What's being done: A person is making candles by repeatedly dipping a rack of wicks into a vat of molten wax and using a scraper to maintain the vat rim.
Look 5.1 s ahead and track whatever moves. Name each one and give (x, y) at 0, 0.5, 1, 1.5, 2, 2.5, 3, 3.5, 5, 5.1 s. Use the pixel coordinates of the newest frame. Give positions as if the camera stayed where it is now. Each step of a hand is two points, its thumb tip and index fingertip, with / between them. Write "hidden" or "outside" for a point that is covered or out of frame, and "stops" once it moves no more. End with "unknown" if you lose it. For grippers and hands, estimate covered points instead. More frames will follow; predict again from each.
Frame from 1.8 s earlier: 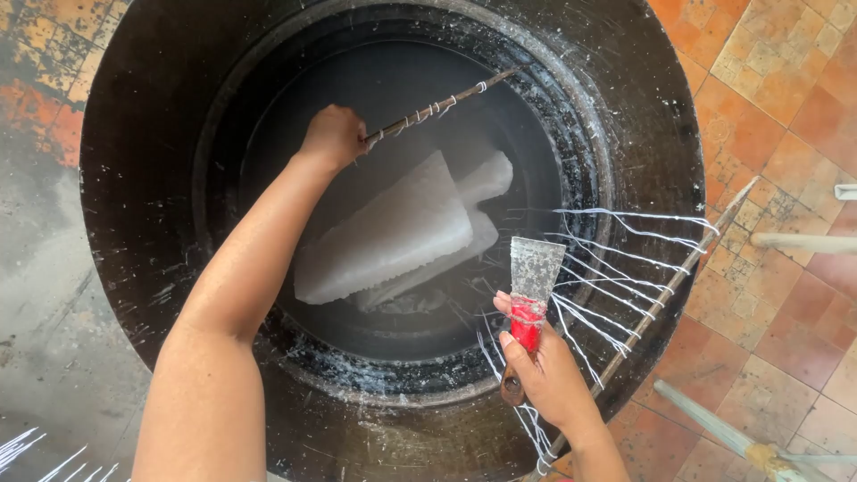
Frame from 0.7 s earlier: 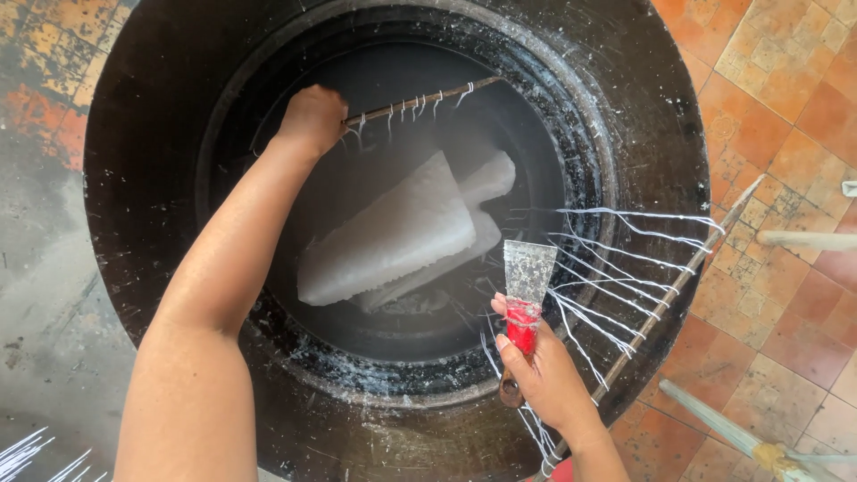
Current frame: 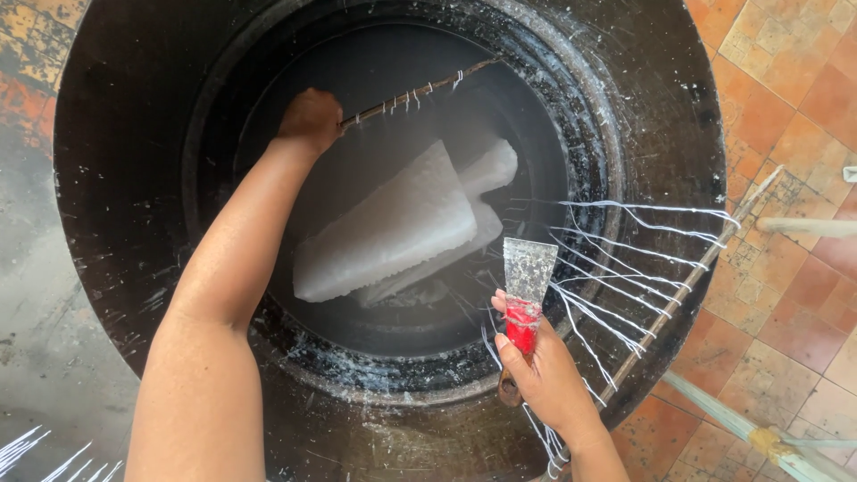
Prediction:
wooden stick with white wicks: (372, 111) (368, 110) (371, 111) (377, 117) (367, 119) (352, 136) (435, 293) (469, 320) (489, 351) (498, 356)
red-handled metal scraper: (522, 316) (519, 314) (520, 312) (521, 311) (544, 314) (590, 91) (672, 195) (678, 228) (768, 237) (782, 243)
left hand: (343, 130)/(336, 133) (340, 131)/(330, 127) (345, 132)/(331, 128) (347, 137)/(334, 134) (329, 135)/(327, 137) (284, 155)/(263, 166) (406, 371)/(388, 328) (468, 388)/(464, 337) outside/(218, 429) outside/(106, 448)

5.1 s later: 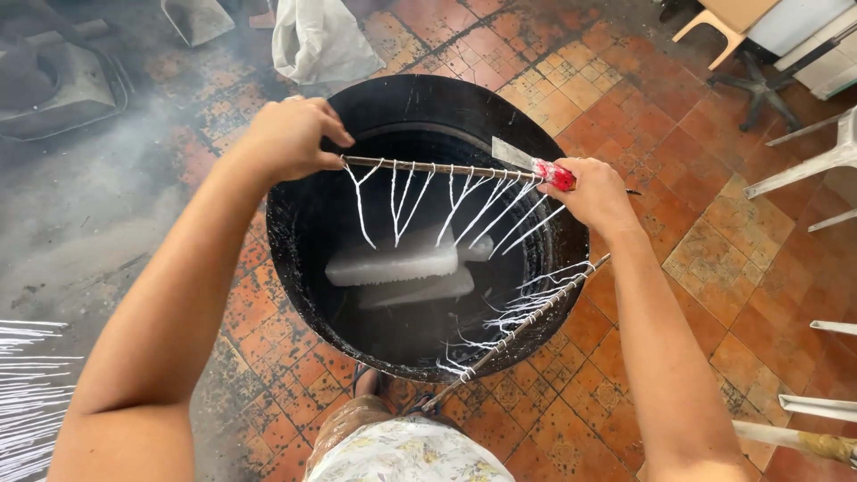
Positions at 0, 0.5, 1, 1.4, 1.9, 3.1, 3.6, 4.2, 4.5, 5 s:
wooden stick with white wicks: (458, 169) (453, 163) (469, 156) (462, 153) (455, 156) (456, 146) (458, 141) (460, 120) (466, 85) (463, 92)
red-handled metal scraper: (546, 171) (551, 167) (617, 140) (612, 150) (602, 152) (609, 140) (586, 214) (522, 233) (501, 251) (539, 162)
left hand: (340, 164)/(346, 147) (348, 156)/(353, 149) (340, 150)/(341, 151) (334, 150)/(334, 150) (326, 155)/(328, 148) (314, 149)/(314, 141) (313, 152)/(317, 157) (293, 140)/(297, 144) (284, 119)/(285, 120) (291, 133)/(292, 137)
right hand: (538, 190)/(548, 167) (542, 185)/(554, 164) (607, 159)/(600, 154) (596, 164)/(601, 168) (588, 171)/(604, 174) (586, 160)/(596, 151) (587, 224)/(584, 229) (525, 233)/(529, 245) (504, 247)/(513, 259) (542, 173)/(543, 174)

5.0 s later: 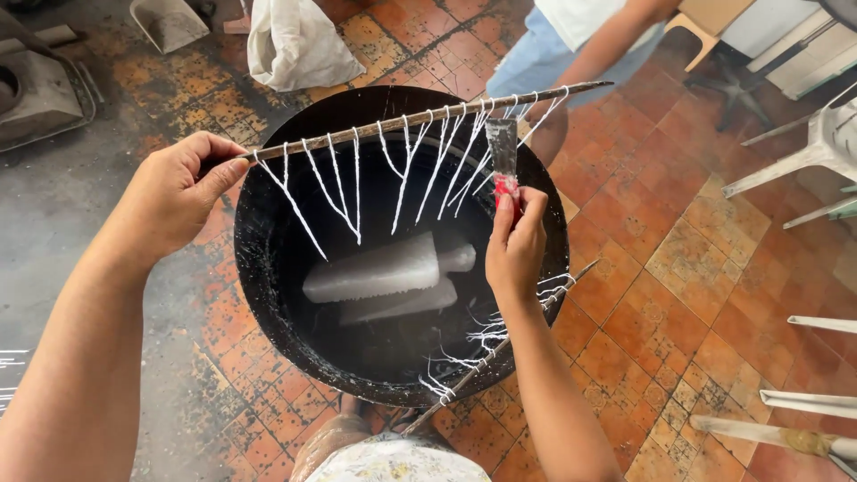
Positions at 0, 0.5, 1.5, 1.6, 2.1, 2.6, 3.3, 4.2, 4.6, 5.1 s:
wooden stick with white wicks: (426, 116) (428, 113) (432, 109) (435, 110) (451, 109) (454, 111) (477, 118) (493, 118) (501, 114) (506, 109)
red-handled metal scraper: (506, 187) (474, 207) (497, 204) (489, 188) (449, 253) (463, 244) (439, 255) (472, 205) (443, 264) (443, 242)
left hand: (242, 165)/(244, 168) (235, 162)/(239, 166) (247, 160)/(247, 163) (251, 163)/(251, 166) (260, 158)/(264, 162) (274, 163)/(277, 167) (302, 165)/(304, 166) (307, 168)/(309, 169) (308, 164)/(311, 166) (319, 165)/(321, 163)
right hand: (509, 200)/(511, 200) (470, 213)/(480, 220) (499, 218)/(502, 216) (490, 202)/(495, 202) (448, 257)/(458, 266) (470, 251)/(470, 266) (438, 260)/(448, 268) (468, 217)/(478, 214) (440, 269)/(451, 273) (443, 259)/(452, 248)

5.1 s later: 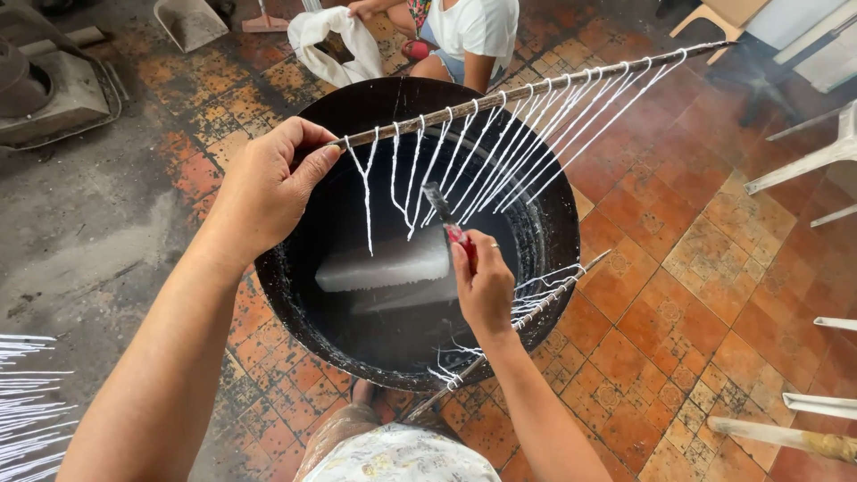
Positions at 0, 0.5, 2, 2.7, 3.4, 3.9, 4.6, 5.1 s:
wooden stick with white wicks: (516, 95) (530, 94) (546, 114) (558, 104) (530, 144) (495, 157) (479, 158) (482, 159)
red-handled metal scraper: (454, 232) (434, 292) (420, 235) (421, 311) (682, 172) (670, 160) (606, 168) (638, 169)
left hand: (332, 151)/(335, 150) (340, 149)/(345, 149) (372, 164)/(375, 166) (374, 154)/(377, 154) (349, 179)/(350, 173) (312, 194)/(314, 196) (306, 197)/(310, 197) (303, 199)/(307, 198)
right hand: (454, 248)/(462, 238) (431, 296)/(445, 296) (421, 250)/(431, 238) (419, 317)/(434, 315) (656, 169)/(645, 173) (648, 161)/(642, 151) (583, 172)/(575, 176) (618, 172)/(607, 172)

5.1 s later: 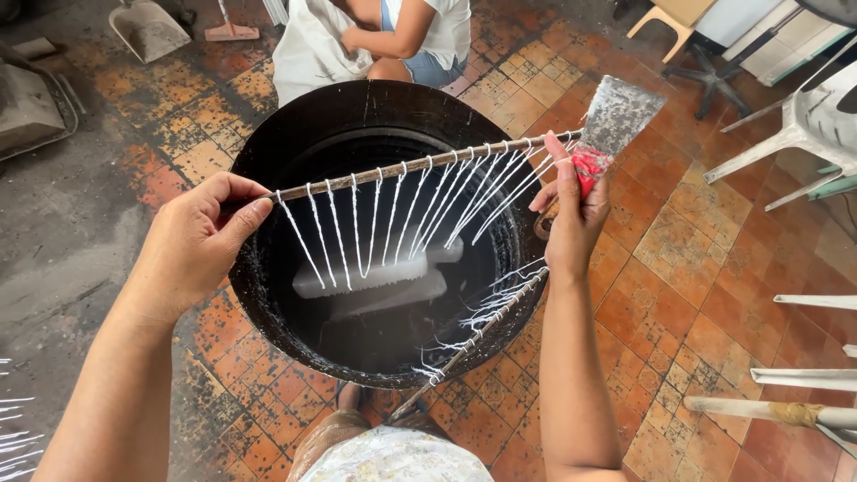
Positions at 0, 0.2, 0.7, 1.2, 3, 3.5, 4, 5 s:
wooden stick with white wicks: (442, 159) (438, 149) (441, 112) (418, 57) hidden outside outside outside
red-handled metal scraper: (589, 163) (579, 195) (469, 235) (493, 231) hidden outside outside outside
left hand: (264, 207)/(268, 206) (259, 203)/(263, 202) (238, 176)/(244, 171) (192, 122)/(194, 118) unknown
right hand: (571, 166)/(561, 167) (572, 200)/(558, 198) (464, 241)/(469, 247) (488, 237)/(485, 249) unknown

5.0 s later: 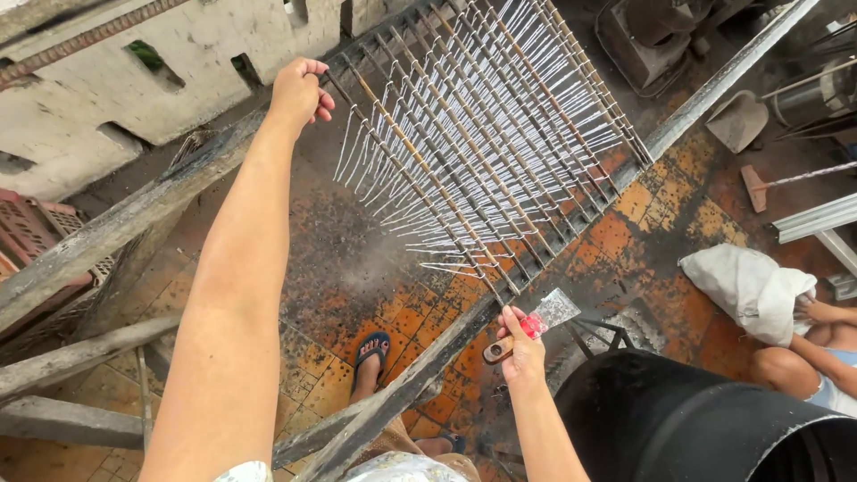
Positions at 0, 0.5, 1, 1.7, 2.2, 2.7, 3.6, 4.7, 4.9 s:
red-handled metal scraper: (532, 327) (534, 345) (329, 250) (403, 291) (409, 290) (411, 279) (517, 370) outside outside
left hand: (302, 88)/(327, 73) (363, 208)/(377, 207) (338, 270)/(330, 258) (406, 300)/(400, 287) (411, 299)/(406, 290) (408, 288)/(402, 282) (498, 391)/(509, 377) outside outside
right hand: (505, 311)/(512, 309) (547, 326)/(518, 328) (423, 326)/(409, 309) (498, 326)/(484, 318) (517, 345)/(503, 338) (520, 347)/(507, 341) unknown

